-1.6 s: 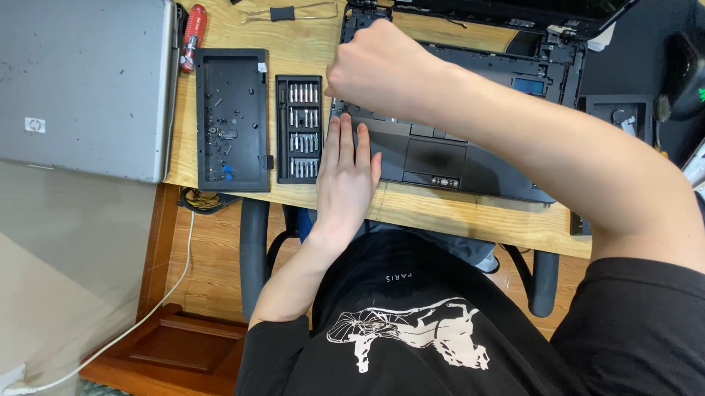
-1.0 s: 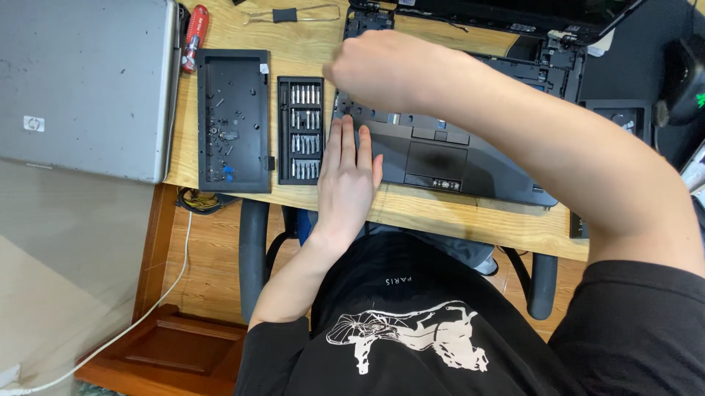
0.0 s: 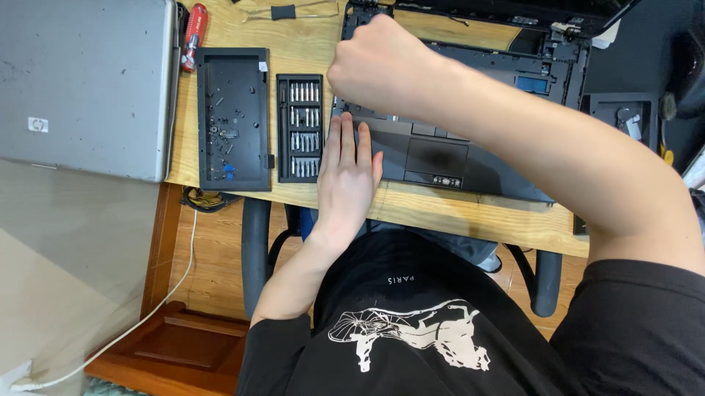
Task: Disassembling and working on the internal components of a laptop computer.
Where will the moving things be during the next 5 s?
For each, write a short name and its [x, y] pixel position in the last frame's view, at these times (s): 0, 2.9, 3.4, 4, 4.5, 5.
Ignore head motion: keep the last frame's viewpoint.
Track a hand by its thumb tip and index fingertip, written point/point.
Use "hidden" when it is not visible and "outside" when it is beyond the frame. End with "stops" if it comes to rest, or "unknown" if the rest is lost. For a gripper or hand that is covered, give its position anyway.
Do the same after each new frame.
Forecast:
silver precision screwdriver: hidden [520, 80] [517, 76] [509, 84] [457, 136] [497, 117]
right hand: [359, 81]/[358, 78] [544, 100]/[533, 95] [540, 97]/[532, 90] [532, 100]/[527, 95] [472, 135]/[473, 132] [514, 131]/[511, 125]

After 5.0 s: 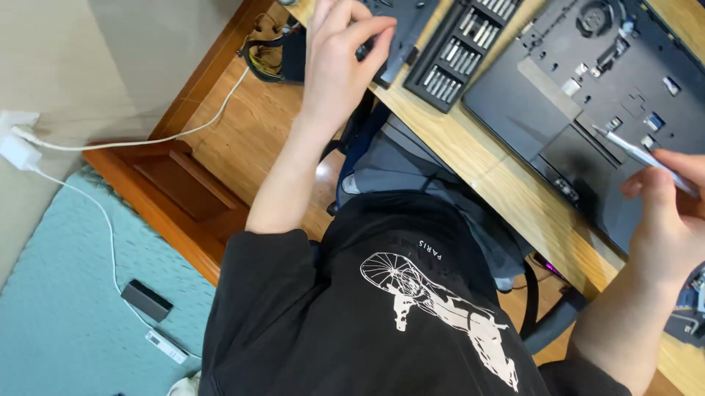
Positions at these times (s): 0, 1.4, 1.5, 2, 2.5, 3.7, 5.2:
silver precision screwdriver: [645, 158] [614, 177] [610, 186] [579, 207] [568, 207] [581, 215] [591, 192]
left hand: [389, 30]/[385, 21] [386, 18]/[387, 16] [409, 38]/[410, 40] [535, 189]/[544, 185] [524, 183]/[535, 174] [548, 183]/[551, 176] [562, 175]/[572, 162]
right hand: [654, 181]/[655, 173] [623, 194]/[632, 181] [617, 203]/[623, 189] [586, 221]/[592, 209] [577, 220]/[587, 207] [582, 228]/[596, 218] [588, 201]/[594, 194]

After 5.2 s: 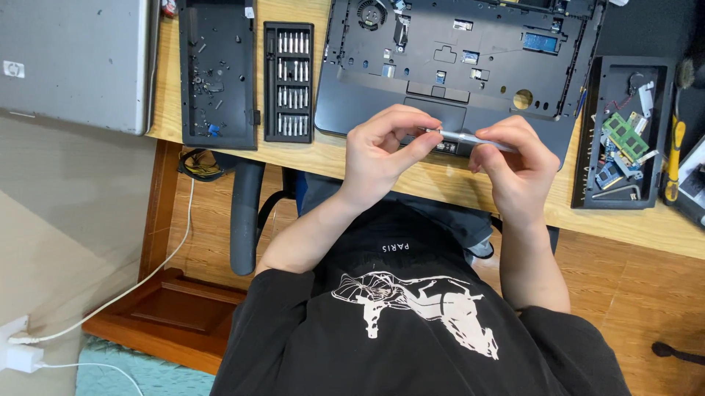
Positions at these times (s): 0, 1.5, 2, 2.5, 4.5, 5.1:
left hand: [433, 140]/[434, 124] [379, 50]/[347, 8] [376, 46]/[348, 12] [376, 44]/[346, 10] [374, 54]/[345, 7] [374, 56]/[349, 8]

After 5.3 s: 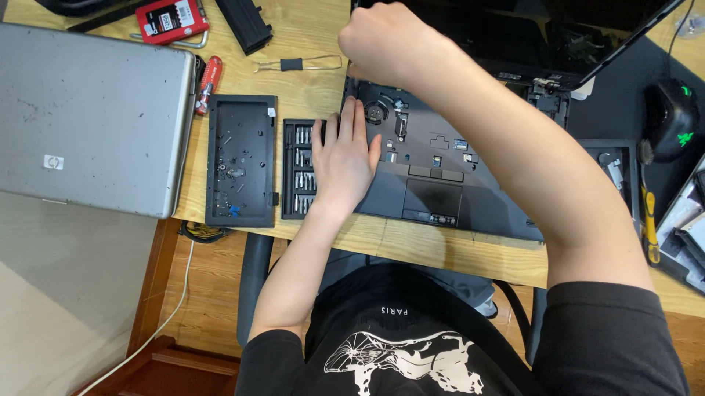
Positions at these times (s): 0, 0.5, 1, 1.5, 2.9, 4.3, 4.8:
right hand: [361, 61]/[365, 52] [353, 72]/[364, 56] [352, 77]/[365, 52] [357, 80]/[364, 56] [348, 67]/[358, 50] [358, 61]/[366, 53] [363, 65]/[379, 71]

